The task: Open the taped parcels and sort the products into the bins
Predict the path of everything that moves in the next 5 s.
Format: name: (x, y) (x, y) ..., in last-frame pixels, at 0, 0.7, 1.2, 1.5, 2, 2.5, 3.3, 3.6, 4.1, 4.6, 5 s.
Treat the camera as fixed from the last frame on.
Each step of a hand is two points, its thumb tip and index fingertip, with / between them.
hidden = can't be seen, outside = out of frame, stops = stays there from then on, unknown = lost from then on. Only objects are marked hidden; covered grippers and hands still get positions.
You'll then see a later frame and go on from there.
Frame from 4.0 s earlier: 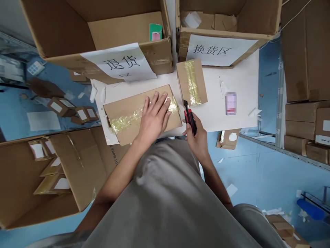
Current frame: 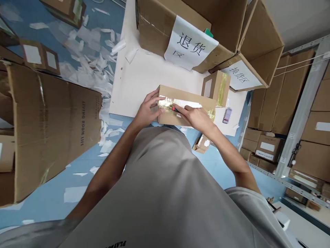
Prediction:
long cardboard parcel: (187, 108) (186, 106) (185, 106) (190, 107) (192, 106) (192, 106) (173, 101) (185, 105) (193, 110) stops
red and black utility knife: (177, 110) (169, 105) (207, 112) (214, 115) (222, 116) (217, 117) (203, 111) (221, 112) (216, 111) (179, 120) (171, 114)
left hand: (166, 110)/(165, 99) (166, 107)/(164, 96) (164, 104)/(161, 94) (171, 103)/(162, 92) (180, 98)/(172, 86) (183, 97)/(173, 84) (152, 84)/(140, 77) (156, 91)/(150, 86) (176, 85)/(174, 86) (176, 96)/(175, 89) (174, 95)/(175, 89)
right hand: (179, 114)/(174, 103) (179, 109)/(168, 100) (215, 115)/(206, 111) (222, 117)/(213, 113) (229, 121)/(220, 116) (221, 118)/(215, 116) (204, 107)/(200, 106) (220, 112)/(216, 108) (217, 113)/(216, 105) (178, 126)/(180, 109) (171, 124)/(174, 107)

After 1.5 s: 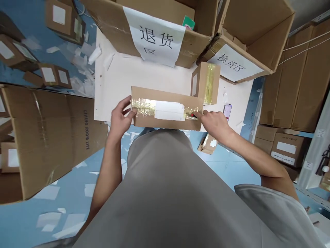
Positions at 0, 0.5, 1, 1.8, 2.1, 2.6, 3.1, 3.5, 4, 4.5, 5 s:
long cardboard parcel: (167, 109) (171, 107) (170, 107) (148, 104) (162, 107) (162, 112) (160, 114) (158, 113) (157, 114) (159, 113) (157, 108)
red and black utility knife: (195, 116) (207, 117) (205, 117) (189, 110) (205, 111) (194, 112) (141, 126) (135, 120) (135, 137) (206, 125) (196, 118)
left hand: (139, 107)/(132, 95) (149, 100)/(141, 87) (150, 99)/(140, 85) (110, 89)/(106, 83) (126, 94)/(125, 90) (131, 87)/(137, 88) (136, 99)/(137, 91) (135, 98)/(137, 91) (133, 96)/(135, 91) (127, 93)/(131, 87) (141, 92)/(131, 84)
right hand: (204, 118)/(195, 113) (216, 122)/(207, 116) (210, 118)/(205, 116) (190, 106)/(187, 106) (202, 111)/(201, 107) (193, 114)/(195, 104) (133, 134)/(138, 115) (128, 132)/(135, 112) (131, 158)/(131, 139) (202, 126)/(202, 122) (198, 120)/(197, 110)

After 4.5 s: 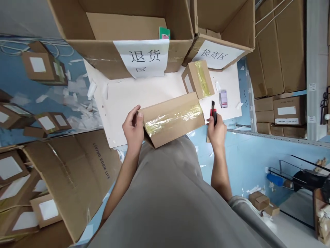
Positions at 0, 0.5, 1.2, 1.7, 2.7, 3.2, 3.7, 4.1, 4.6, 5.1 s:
long cardboard parcel: (172, 119) (162, 117) (158, 117) (159, 117) (165, 115) (179, 106) (181, 103) (177, 101) (157, 103) (163, 94)
red and black utility knife: (213, 114) (195, 115) (185, 104) (191, 123) hidden hidden (203, 115) stops
left hand: (141, 111)/(141, 105) (152, 107)/(139, 103) (151, 108)/(137, 106) (147, 108)/(135, 105) (153, 104)/(137, 101) unknown
right hand: (211, 117)/(209, 114) (206, 113)/(201, 105) (202, 114)/(199, 97) (208, 125)/(202, 113) (204, 104)/(202, 97) (189, 104)/(196, 89) (196, 97)/(200, 83) (205, 91)/(208, 83) (172, 106)/(175, 99) (191, 84)/(186, 83)

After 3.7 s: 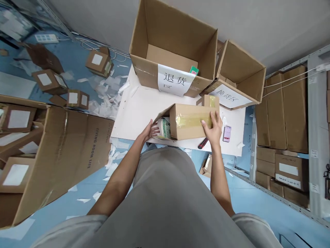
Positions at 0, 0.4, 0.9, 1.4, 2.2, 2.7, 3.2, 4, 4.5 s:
long cardboard parcel: (188, 122) (185, 119) (168, 114) (178, 109) (179, 110) (177, 118) (178, 119) (179, 116) (181, 116)
green book: (165, 128) (165, 128) (165, 128) (165, 128) (165, 128) (165, 128) (165, 128) (159, 106) (176, 99)
white foam wrap sheet: (161, 128) (161, 128) (161, 128) (161, 128) (161, 128) (161, 128) (161, 128) (175, 110) (193, 95)
left hand: (153, 116)/(159, 123) (149, 112)/(156, 118) (141, 111)/(137, 99) (157, 104)/(149, 101) (158, 133)/(146, 120) (167, 131)/(179, 117) (152, 118)/(150, 108) (159, 114)/(158, 108) (165, 92)/(156, 93)
right hand: (202, 121)/(210, 112) (211, 119)/(216, 114) (180, 122)/(185, 117) (202, 110)/(198, 109) (207, 82)/(201, 88) (201, 96)/(198, 94) (194, 125)/(192, 118) (195, 126)/(196, 121) (203, 119)/(201, 112)

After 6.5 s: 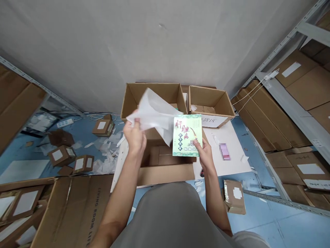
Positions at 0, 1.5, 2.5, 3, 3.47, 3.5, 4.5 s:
green book: (187, 135) (190, 137) (174, 143) (173, 139) (190, 136) (189, 136) (207, 140)
white foam wrap sheet: (155, 116) (158, 144) stops
left hand: (139, 112)/(139, 111) (178, 145)/(180, 146) (164, 150)/(166, 146) (174, 148)/(169, 142) (186, 143)/(177, 133) (184, 140)/(175, 132) (200, 133)/(193, 133)
right hand: (193, 140)/(193, 136) (200, 145)/(196, 139) (181, 146)/(180, 142) (174, 152)/(180, 136) (197, 135)/(192, 133) (198, 134)/(193, 133) (217, 139)/(214, 133)

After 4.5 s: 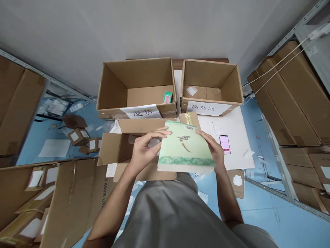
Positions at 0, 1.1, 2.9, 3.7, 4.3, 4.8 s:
long cardboard parcel: (140, 149) (140, 149) (150, 157) (184, 210) outside outside
green book: (186, 147) (192, 92) stops
white foam wrap sheet: (133, 139) (133, 139) (143, 160) (175, 204) (276, 228) (276, 228)
left hand: (169, 142)/(163, 139) (137, 126)/(132, 121) (121, 166)/(131, 162) (150, 227)/(145, 201) (257, 213)/(252, 200) (205, 205)/(202, 193)
right hand: (199, 145)/(197, 136) (200, 117)/(198, 117) unknown

